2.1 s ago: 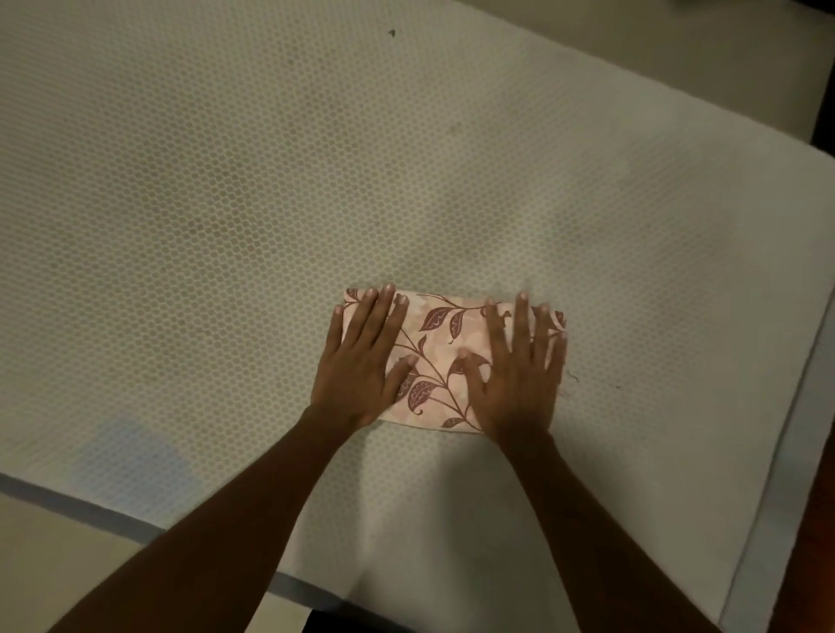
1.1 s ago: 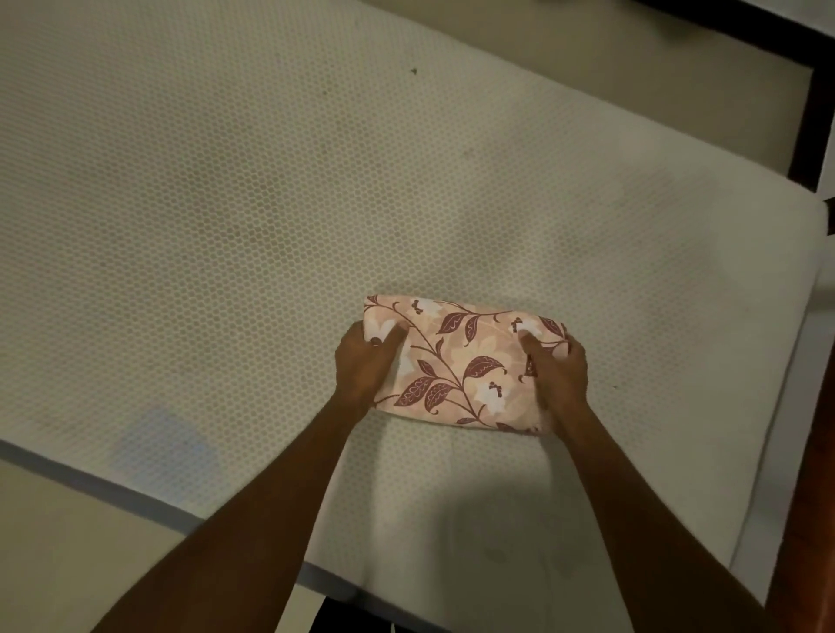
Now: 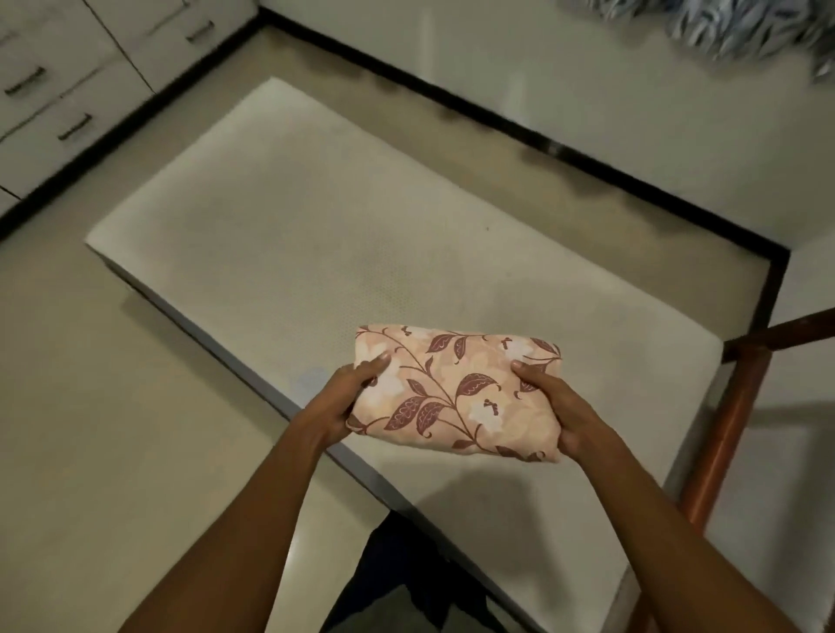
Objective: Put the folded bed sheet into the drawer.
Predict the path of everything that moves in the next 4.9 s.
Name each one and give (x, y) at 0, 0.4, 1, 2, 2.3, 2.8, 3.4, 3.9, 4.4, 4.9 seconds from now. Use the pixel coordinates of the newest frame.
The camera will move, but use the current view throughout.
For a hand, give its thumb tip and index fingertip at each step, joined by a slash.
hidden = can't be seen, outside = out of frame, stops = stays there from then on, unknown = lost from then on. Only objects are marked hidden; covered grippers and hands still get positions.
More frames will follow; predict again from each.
folded pink floral bed sheet: (457, 392) (379, 368) (54, 356) outside outside outside outside outside outside outside
left hand: (393, 360)/(398, 370) (283, 345)/(311, 350) outside outside outside outside outside outside outside outside
right hand: (510, 368)/(498, 370) (447, 344)/(434, 342) (93, 320)/(141, 305) outside outside outside outside outside outside outside

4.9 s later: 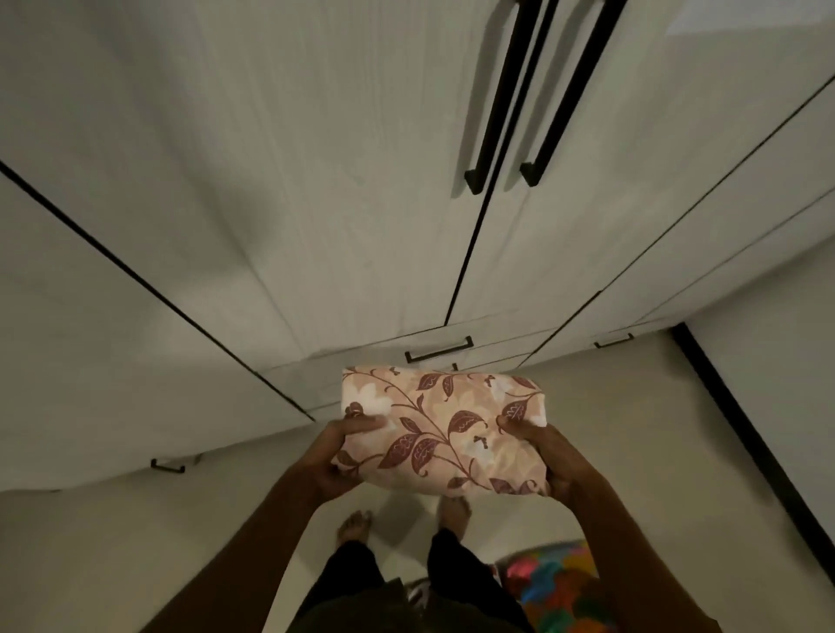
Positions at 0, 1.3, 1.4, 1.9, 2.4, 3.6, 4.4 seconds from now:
folded pink floral bed sheet: (444, 431) (369, 443) (368, 446) (366, 446) (360, 431) (391, 439) (432, 435)
white drawer with black handle: (437, 364) (424, 373) (425, 373) (426, 375) (428, 378) (458, 452) (458, 452)
left hand: (386, 430)/(397, 423) (352, 460)/(353, 453) (349, 466)/(354, 458) (351, 462)/(347, 463) (333, 460)/(335, 453) (367, 456)/(369, 447) (404, 446)/(403, 436)
right hand: (499, 424)/(495, 415) (422, 400)/(423, 377) (420, 395)/(423, 377) (420, 394)/(424, 382) (426, 418)/(428, 400) (471, 501)/(469, 507) (463, 418)/(460, 424)

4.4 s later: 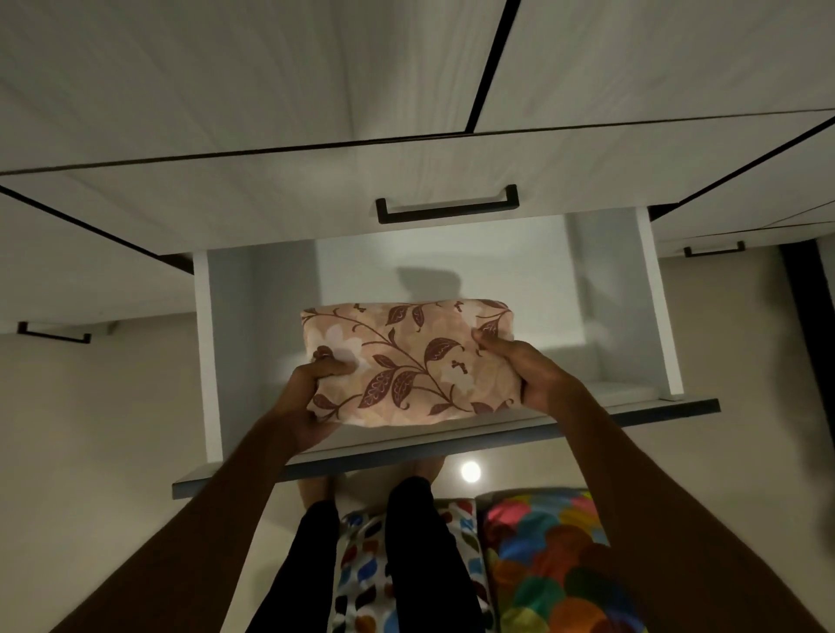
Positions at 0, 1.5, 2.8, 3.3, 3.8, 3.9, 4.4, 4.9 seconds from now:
folded pink floral bed sheet: (411, 363) (438, 343) (441, 340) (441, 340) (441, 340) (441, 340) hidden hidden
white drawer with black handle: (450, 415) (450, 415) (452, 410) (449, 374) (446, 338) (444, 322) (429, 244) (425, 244)
left hand: (357, 373)/(364, 351) (430, 371)/(412, 320) unknown
right hand: (472, 339)/(465, 345) (430, 363)/(459, 310) (524, 438)/(545, 436) unknown

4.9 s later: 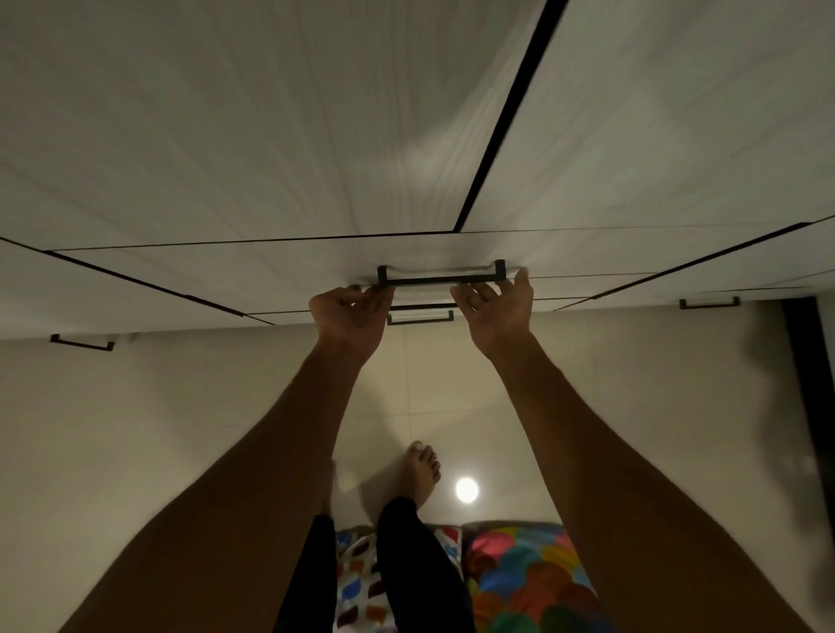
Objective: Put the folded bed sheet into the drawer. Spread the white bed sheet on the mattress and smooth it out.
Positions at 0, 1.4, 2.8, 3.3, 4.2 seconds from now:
left hand: (366, 305)/(366, 288) (360, 405)/(400, 286) unknown
right hand: (516, 269)/(486, 270) (527, 499)/(616, 392) unknown

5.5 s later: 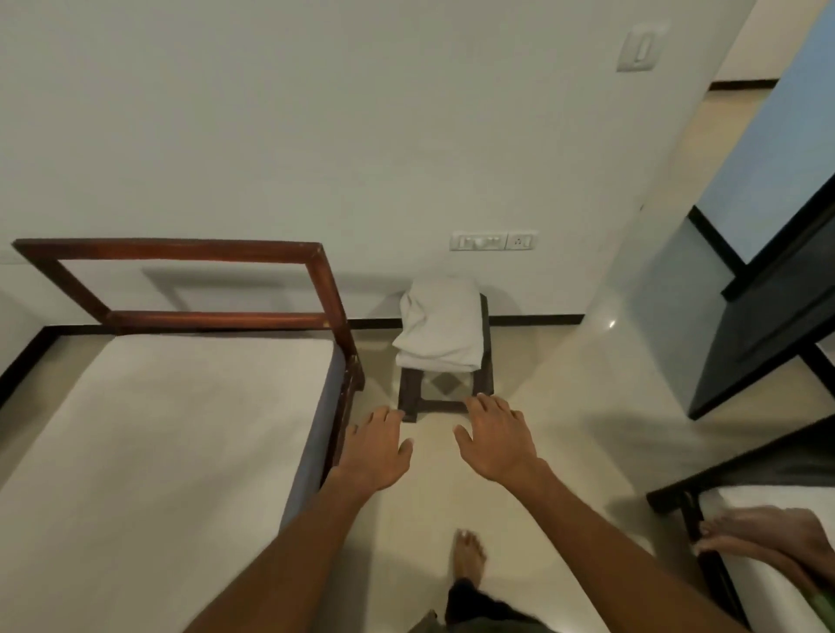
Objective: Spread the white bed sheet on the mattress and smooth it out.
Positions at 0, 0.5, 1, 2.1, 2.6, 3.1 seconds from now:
white cloth sheet: (441, 325) (441, 325) (441, 325) (444, 313) (439, 283) (445, 243)
left hand: (409, 436)/(399, 411) (439, 333)/(429, 322) (441, 303)/(430, 303) (441, 315)/(436, 324) (463, 253)/(442, 255) (476, 201)/(473, 202)
right hand: (459, 425)/(468, 400) (480, 330)/(483, 316) (484, 295)/(483, 288) (471, 304)/(466, 300) (453, 263)/(464, 261) unknown

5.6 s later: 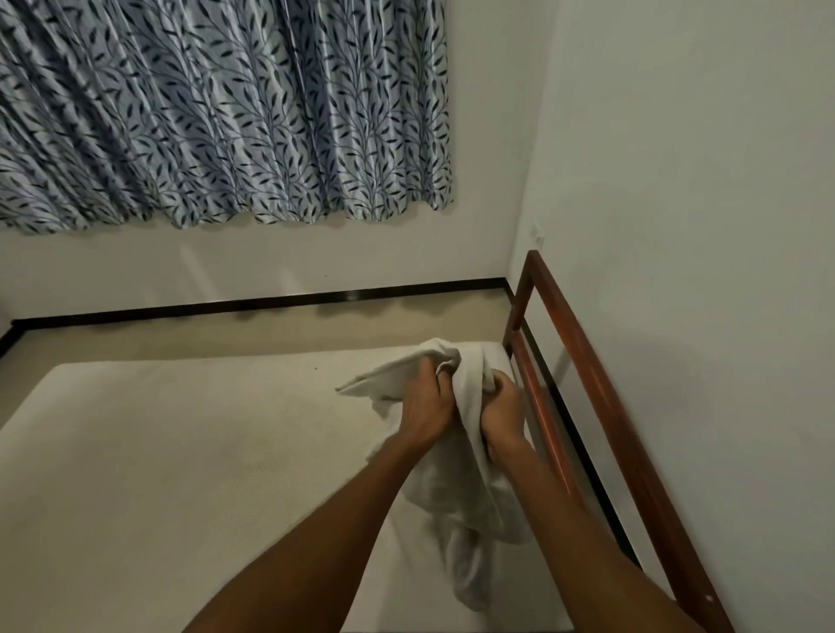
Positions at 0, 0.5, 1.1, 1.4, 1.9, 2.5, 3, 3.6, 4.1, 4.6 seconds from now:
white cloth sheet: (454, 450) (419, 476) (418, 434) (412, 399) (403, 397) (413, 361) (419, 434) (400, 425) (396, 415) (391, 410)
left hand: (441, 368)/(446, 374) (418, 387)/(414, 381) (380, 365)/(375, 363) (310, 340)/(313, 333) (305, 305)/(309, 304) (356, 205)/(363, 193) (467, 372)/(471, 396) (412, 334)/(410, 332) (389, 310)/(393, 308) (359, 297)/(364, 303)
right hand: (479, 380)/(474, 376) (407, 379)/(415, 380) (469, 357)/(465, 350) (499, 316)/(493, 324) (519, 280)/(517, 297) (543, 253)/(538, 256) (455, 324)/(452, 339) (449, 348)/(439, 353) (454, 359)/(440, 378) (450, 337)/(448, 326)

